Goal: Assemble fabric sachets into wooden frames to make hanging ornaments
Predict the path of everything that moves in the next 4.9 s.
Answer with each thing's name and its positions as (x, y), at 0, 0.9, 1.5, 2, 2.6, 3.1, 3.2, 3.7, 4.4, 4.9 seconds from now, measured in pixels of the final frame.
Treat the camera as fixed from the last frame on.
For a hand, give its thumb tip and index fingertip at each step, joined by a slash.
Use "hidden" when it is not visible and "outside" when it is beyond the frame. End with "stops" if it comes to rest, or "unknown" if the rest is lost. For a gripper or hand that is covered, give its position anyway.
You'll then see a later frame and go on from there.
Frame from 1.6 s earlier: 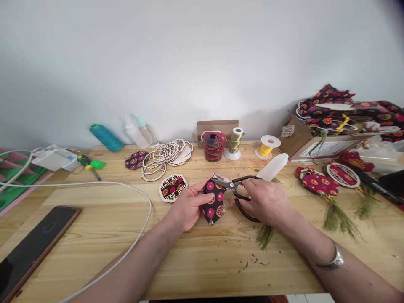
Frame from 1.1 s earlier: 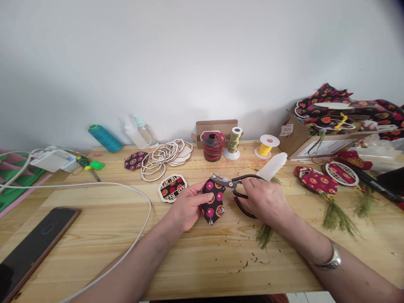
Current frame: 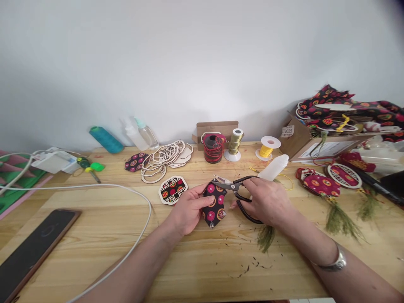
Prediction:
black patterned fabric sachet: (214, 204) (215, 204) (216, 203) (215, 205) (213, 202) (209, 194) stops
left hand: (220, 196)/(222, 190) (222, 199)/(224, 189) (222, 198)/(223, 190) (221, 198)/(223, 191) (220, 198)/(222, 189) (215, 190)/(216, 181) (213, 188)/(213, 179) (211, 187)/(211, 176) (213, 187)/(211, 177) (215, 188)/(211, 177)
right hand: (235, 198)/(246, 191) (235, 197)/(245, 193) (235, 194)/(247, 193) (235, 195)/(247, 190) (240, 188)/(250, 189) (236, 190)/(248, 189) (236, 190)/(248, 189) (233, 194)/(245, 189) stops

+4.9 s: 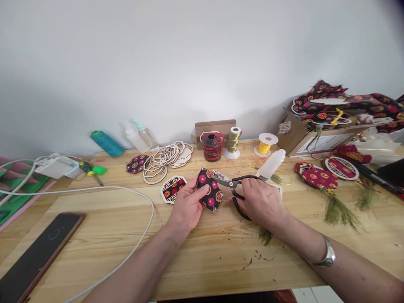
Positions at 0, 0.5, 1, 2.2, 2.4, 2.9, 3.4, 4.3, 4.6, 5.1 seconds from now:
right hand: (233, 191)/(244, 190) (234, 189)/(245, 189) (232, 189)/(244, 191) (234, 189)/(244, 188) (233, 192)/(245, 190) (228, 194)/(243, 199) (233, 190)/(245, 187) (233, 190)/(245, 190) (227, 194)/(243, 203) (234, 188)/(250, 191)

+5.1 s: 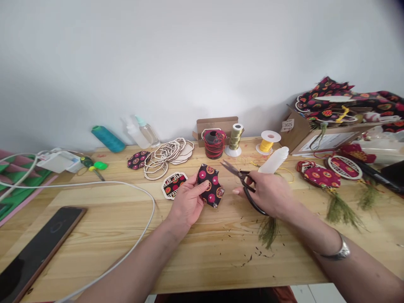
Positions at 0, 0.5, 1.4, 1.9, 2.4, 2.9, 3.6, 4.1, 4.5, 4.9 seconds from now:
black-handled scissors: (246, 182) (263, 195) (250, 188) (249, 187) (249, 186) (248, 186) (247, 185) (245, 185) (243, 186) (248, 180)
left hand: (214, 182)/(212, 171) (209, 179)/(207, 169) (214, 189)/(217, 179) (214, 189)/(218, 180) (214, 187)/(216, 177) (213, 187)/(216, 176) (212, 186)/(215, 176) (211, 184)/(213, 174) (212, 183)/(212, 174) (210, 179)/(210, 170)
right hand: (235, 185)/(251, 188) (249, 198)/(269, 205) (245, 192)/(256, 186) (243, 193)/(255, 187) (242, 190)/(255, 184) (242, 192)/(254, 184) (244, 187)/(254, 183) (241, 187)/(254, 185) (238, 188)/(252, 187) (242, 182)/(254, 185)

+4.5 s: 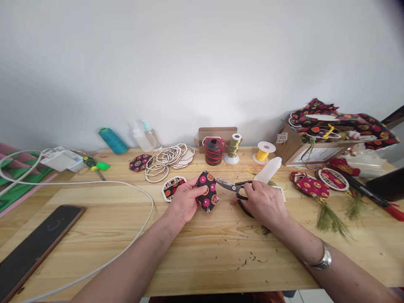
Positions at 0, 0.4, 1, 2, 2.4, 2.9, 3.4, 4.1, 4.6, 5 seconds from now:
black patterned fabric sachet: (206, 191) (204, 188) (208, 189) (208, 187) (207, 186) (202, 183) stops
black-handled scissors: (240, 192) (244, 186) (239, 192) (249, 192) (244, 189) (239, 193) (235, 197) (235, 197) (234, 198) (236, 203)
left hand: (211, 186)/(211, 178) (209, 183)/(210, 174) (213, 185)/(212, 175) (214, 184)/(210, 174) (210, 182)/(208, 173) (205, 179)/(203, 170) (202, 178)/(200, 169) stops
right hand: (235, 194)/(248, 193) (239, 188)/(250, 191) (231, 194)/(245, 194) (235, 186)/(250, 206) (235, 192)/(249, 196) (234, 196)/(241, 189) (229, 198)/(241, 197) (228, 198)/(241, 198) (226, 202)/(240, 204) (223, 204)/(240, 209)

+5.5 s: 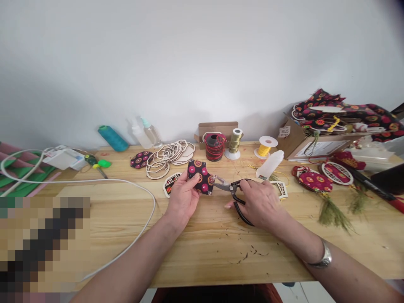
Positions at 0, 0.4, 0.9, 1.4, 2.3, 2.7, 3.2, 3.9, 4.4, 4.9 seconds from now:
black patterned fabric sachet: (201, 178) (202, 179) (202, 179) (202, 178) (201, 178) (200, 178) (200, 178) (202, 178) (198, 175) (197, 168)
left hand: (203, 174)/(199, 164) (204, 174)/(200, 166) (204, 175)/(200, 165) (205, 175)/(200, 165) (203, 174)/(199, 165) (204, 174)/(198, 166) (203, 175)/(198, 164) (204, 175)/(200, 165) (201, 172)/(196, 164) (198, 165)/(193, 155)

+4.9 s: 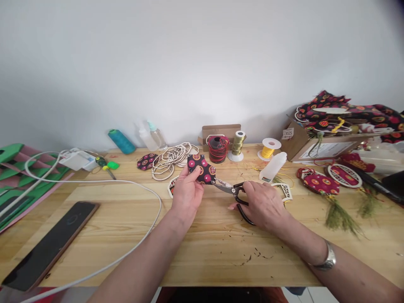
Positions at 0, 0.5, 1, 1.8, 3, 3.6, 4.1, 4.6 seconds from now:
black patterned fabric sachet: (201, 169) (200, 171) (199, 171) (201, 171) (203, 171) (182, 161) (181, 163) (179, 169)
black-handled scissors: (240, 195) (236, 196) (236, 195) (246, 188) (318, 212) (325, 220) stops
short red cord loop: hidden hidden hidden hidden hidden (192, 197) (192, 211) (189, 221)
left hand: (202, 166)/(197, 156) (200, 167)/(196, 158) (200, 167)/(195, 158) (202, 167)/(198, 158) (207, 168)/(202, 154) (184, 157)/(182, 145) (182, 160)/(179, 148) (181, 165)/(178, 153)
right hand: (233, 197)/(245, 194) (230, 198)/(244, 197) (234, 195)/(246, 198) (244, 192)/(256, 192) (312, 205)/(320, 214) (225, 222)/(200, 208) (217, 230)/(198, 230) unknown

